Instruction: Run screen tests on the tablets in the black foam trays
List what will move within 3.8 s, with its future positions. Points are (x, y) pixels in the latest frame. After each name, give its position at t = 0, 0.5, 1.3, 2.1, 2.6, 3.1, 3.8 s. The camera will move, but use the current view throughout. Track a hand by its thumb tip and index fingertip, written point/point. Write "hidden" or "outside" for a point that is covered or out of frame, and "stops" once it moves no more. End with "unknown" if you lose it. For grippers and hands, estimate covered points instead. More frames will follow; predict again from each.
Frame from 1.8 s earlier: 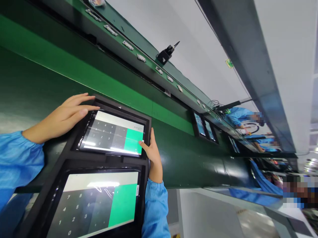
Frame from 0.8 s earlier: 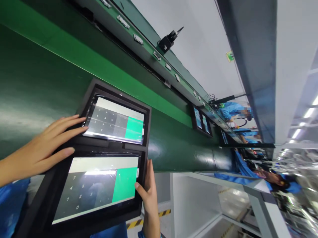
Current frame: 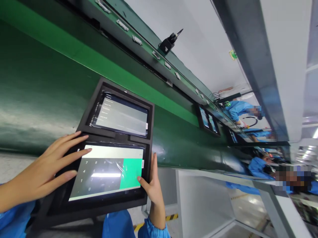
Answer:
left hand: (74, 168)/(90, 151) (74, 173)/(89, 163) (58, 173)/(76, 152) (64, 160)/(73, 140) (98, 112)/(103, 106) (105, 107)/(109, 99) (101, 103)/(105, 94)
right hand: (139, 175)/(155, 154) (142, 172)/(154, 155) (141, 169)/(154, 154) (142, 179)/(150, 167) (144, 176)/(151, 166) (141, 176)/(150, 165) (118, 175)/(122, 159)

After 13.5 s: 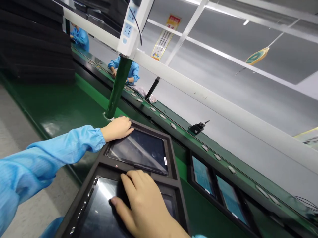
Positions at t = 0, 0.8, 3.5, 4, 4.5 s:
right hand: (113, 202)/(120, 186) (101, 189)/(113, 176) (144, 146)/(142, 138) (165, 146)/(169, 138) (163, 156)/(170, 140)

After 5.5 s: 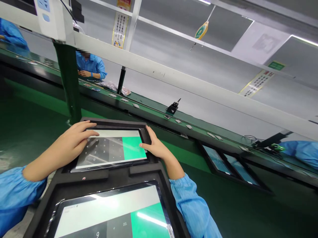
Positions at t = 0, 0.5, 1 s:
left hand: (87, 136)/(97, 136) (84, 138)/(96, 138) (79, 138)/(91, 133)

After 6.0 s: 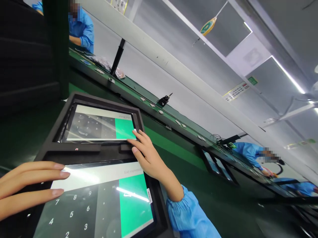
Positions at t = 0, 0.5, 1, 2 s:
black foam tray with two tablets: (97, 153) (97, 152) (100, 150) (104, 150)
right hand: (133, 149)/(126, 140) (130, 140)/(125, 134) (136, 176)/(129, 164) (129, 184)/(126, 161)

